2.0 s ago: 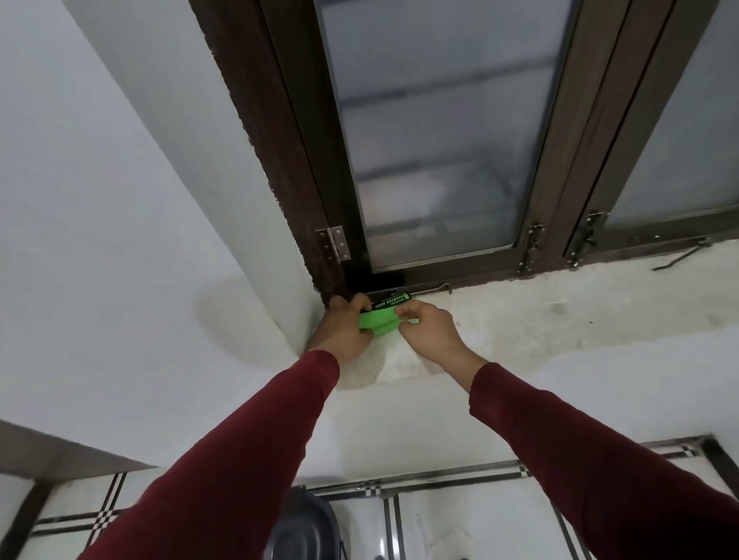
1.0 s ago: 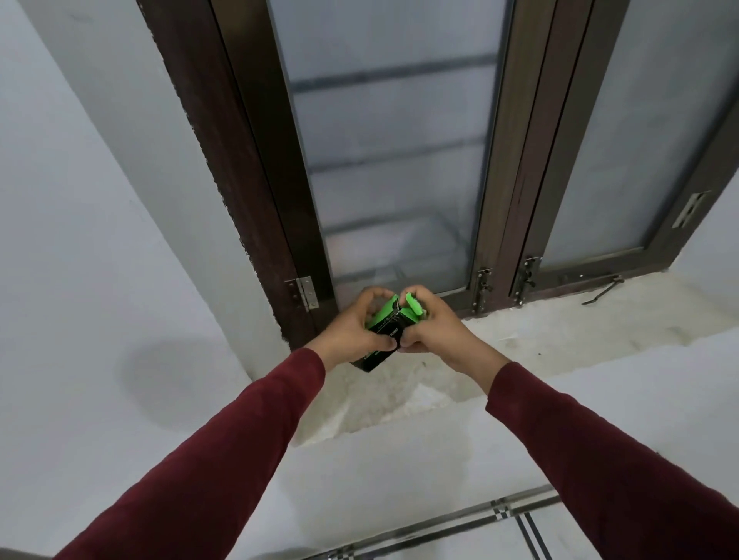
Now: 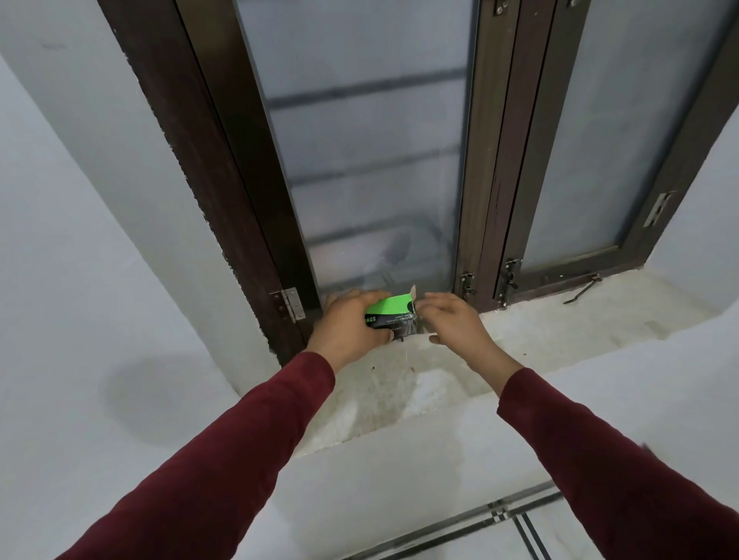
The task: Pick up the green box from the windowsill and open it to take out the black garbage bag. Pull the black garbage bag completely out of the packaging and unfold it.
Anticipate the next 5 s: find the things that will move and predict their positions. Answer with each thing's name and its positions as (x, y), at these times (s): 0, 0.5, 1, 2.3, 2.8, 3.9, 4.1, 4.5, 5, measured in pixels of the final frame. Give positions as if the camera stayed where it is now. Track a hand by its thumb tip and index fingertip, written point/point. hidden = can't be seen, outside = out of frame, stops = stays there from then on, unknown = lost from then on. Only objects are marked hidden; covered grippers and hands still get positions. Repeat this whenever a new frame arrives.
green garbage bag box: (382, 312) (401, 307) (353, 355) (317, 369) stops
roll of black garbage bags: hidden (435, 330) (433, 342) (377, 381) (377, 383) (372, 371) (372, 372) (368, 364) (370, 370)
black garbage bag: hidden hidden hidden (414, 375) (421, 370) (430, 378) stops
left hand: (390, 333)/(387, 290) (386, 305)/(399, 280) (350, 367)/(342, 332) (383, 353)/(396, 356) (390, 364)/(396, 358) (384, 363)/(398, 359) (378, 357)/(396, 354) (376, 350)/(390, 353) (384, 354)/(395, 354)
right hand: (420, 305)/(413, 301) (430, 313)/(415, 322) (438, 326)/(435, 336) (392, 352)/(416, 350) (444, 360)/(413, 339) (412, 355)/(433, 360) (415, 359)/(426, 347) (454, 357)/(420, 356) (424, 354)/(414, 341)

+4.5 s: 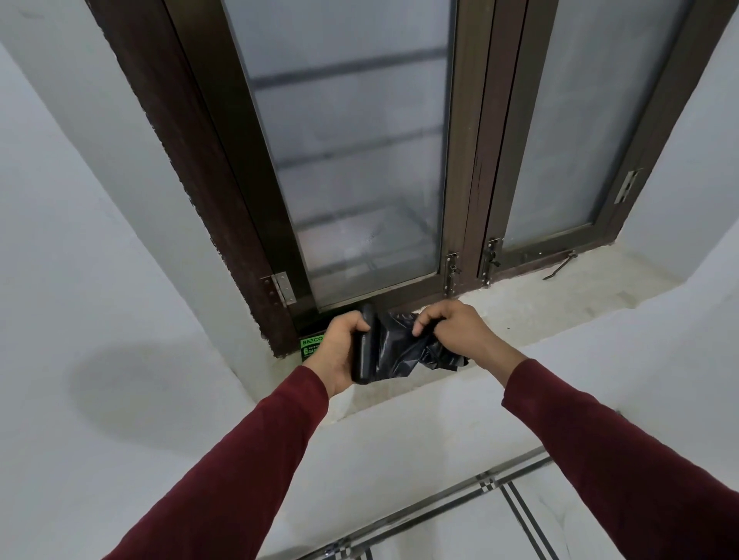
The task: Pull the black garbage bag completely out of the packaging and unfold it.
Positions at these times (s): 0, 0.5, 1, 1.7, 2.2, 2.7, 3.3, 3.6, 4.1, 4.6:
roll of black garbage bags: (365, 344) (367, 350) (362, 347) (364, 351) (373, 351) (360, 343) (374, 349) (374, 342) (383, 329) (388, 325)
black garbage bag: (424, 349) (426, 350) (426, 350) (426, 352) (427, 356) (426, 367) (462, 352) (433, 347) (426, 298) (448, 312)
left hand: (373, 329)/(386, 333) (380, 333)/(390, 333) (380, 331)/(383, 331) (380, 327)/(384, 329) (393, 330)/(391, 327) (377, 322)/(372, 321) (396, 327)/(389, 327) (389, 315)/(385, 316) (376, 311)/(363, 302) (375, 307)/(366, 308)
right hand: (448, 333)/(415, 333) (419, 332)/(409, 319) (407, 329)/(417, 333) (402, 328)/(413, 335) (397, 329)/(410, 331) (401, 335)/(415, 356) (447, 318)/(448, 329) (433, 343)/(432, 344) (453, 322)/(446, 297) (447, 325)/(457, 321)

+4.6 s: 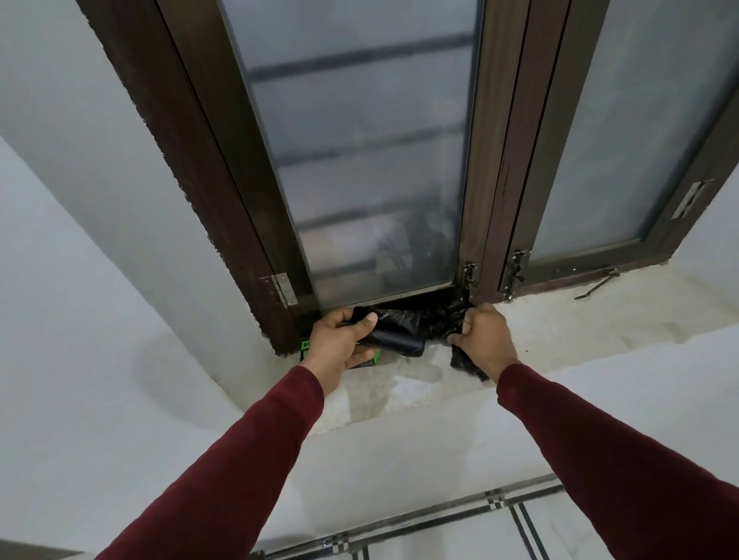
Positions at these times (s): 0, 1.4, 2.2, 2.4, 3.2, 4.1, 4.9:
green garbage bag box: (352, 359) (352, 359) (304, 357) (302, 355) (319, 353) (310, 357) (306, 353)
roll of black garbage bags: (388, 336) (403, 329) (425, 329) (426, 332) (385, 304) hidden hidden
black garbage bag: (454, 329) (463, 371) stops
left hand: (374, 316)/(367, 315) (384, 316)/(382, 312) (373, 340)/(373, 338) (366, 342)/(363, 338) (360, 338)/(342, 306) (332, 329)/(318, 308) (334, 349)/(322, 326)
right hand: (457, 339)/(466, 337) (424, 328)/(431, 316) (421, 317)/(426, 321) (424, 329)/(424, 323) (392, 308)/(387, 291) (351, 309)/(353, 306) (356, 324)/(349, 315)

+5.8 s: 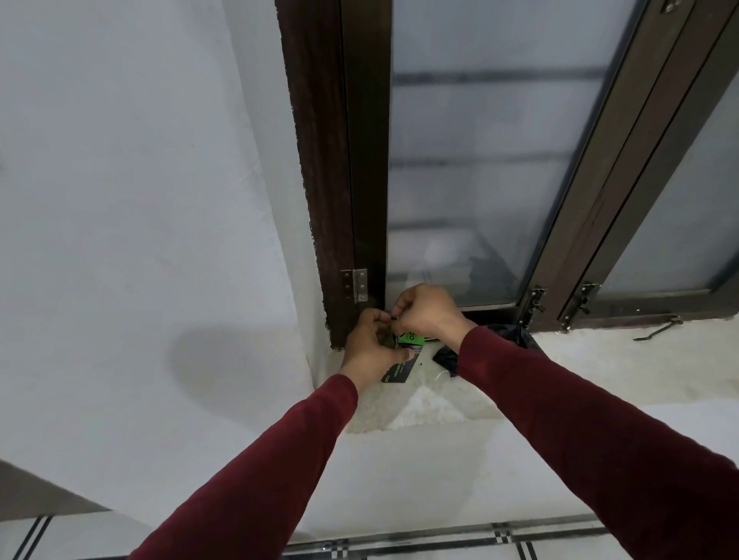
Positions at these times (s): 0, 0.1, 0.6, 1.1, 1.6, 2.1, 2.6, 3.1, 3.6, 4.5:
green garbage bag box: (402, 354) (403, 355) (401, 352) (387, 360) (366, 364) (366, 374) stops
black garbage bag: (508, 336) (508, 336) (508, 336) (508, 336) (590, 373) (677, 390) outside hidden hidden hidden
left hand: (413, 355)/(391, 321) (414, 355)/(389, 320) (402, 356)/(403, 327) (357, 347)/(352, 340) (383, 359)/(388, 352) (461, 334)/(457, 331) (489, 391)/(480, 391) (415, 523)/(412, 514) outside outside
right hand: (393, 332)/(394, 319) (397, 336)/(397, 322) (406, 331)/(404, 317) (395, 361)/(409, 343) (473, 368)/(456, 342) (482, 316)/(467, 320) (508, 334)/(486, 339) (452, 471)/(448, 452) outside outside

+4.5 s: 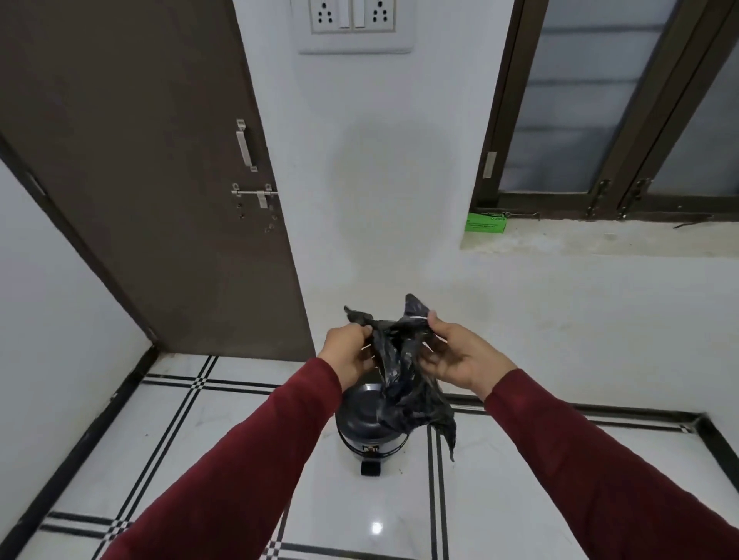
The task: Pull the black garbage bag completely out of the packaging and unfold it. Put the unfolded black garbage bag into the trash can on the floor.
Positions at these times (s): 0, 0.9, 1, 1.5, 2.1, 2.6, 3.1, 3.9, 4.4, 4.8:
black garbage bag: (403, 372) (314, 367) (313, 366) (348, 354) (339, 373) (350, 393) (351, 384) (322, 368) (318, 354) (325, 348)
left hand: (370, 336)/(376, 329) (306, 334)/(278, 339) (289, 323)/(275, 329) (315, 336)/(307, 328) (291, 332)/(281, 292) (290, 364)/(286, 331) (286, 393)/(280, 366) (275, 370)/(262, 313) (275, 374)/(282, 327) (283, 363)/(288, 323)
right hand: (423, 314)/(418, 327) (396, 357)/(383, 344) (405, 356)/(386, 354) (444, 353)/(444, 345) (424, 346)/(415, 326) (425, 366)/(421, 351) (433, 410)/(431, 407) (401, 345)/(404, 336) (399, 357)/(383, 355) (383, 360)/(381, 354)

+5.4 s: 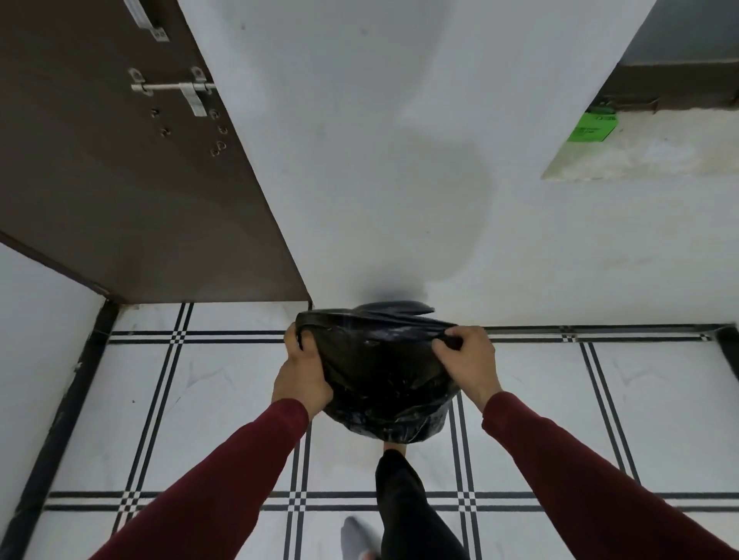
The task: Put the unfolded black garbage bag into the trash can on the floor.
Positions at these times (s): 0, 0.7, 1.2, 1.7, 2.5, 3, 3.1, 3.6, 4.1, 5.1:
black garbage bag: (383, 371) (385, 361) (390, 367) (388, 362) (391, 354) (390, 357) stops
left hand: (318, 385)/(306, 331) (342, 383)/(331, 350) (349, 384)/(346, 351) (355, 383)/(351, 349) (345, 368)/(360, 345) (347, 381)/(343, 373) (351, 381)/(351, 380) (344, 380)/(348, 374) (357, 402)/(352, 391) (360, 383)/(361, 384)
right hand: (436, 344)/(439, 345) (429, 354)/(446, 330) (429, 374)/(432, 341) (427, 376)/(430, 351) (441, 359)/(437, 354) (437, 388)/(437, 377) (437, 391)/(435, 381) (435, 398)/(431, 381) (427, 399)/(424, 389) (424, 387)/(420, 381)

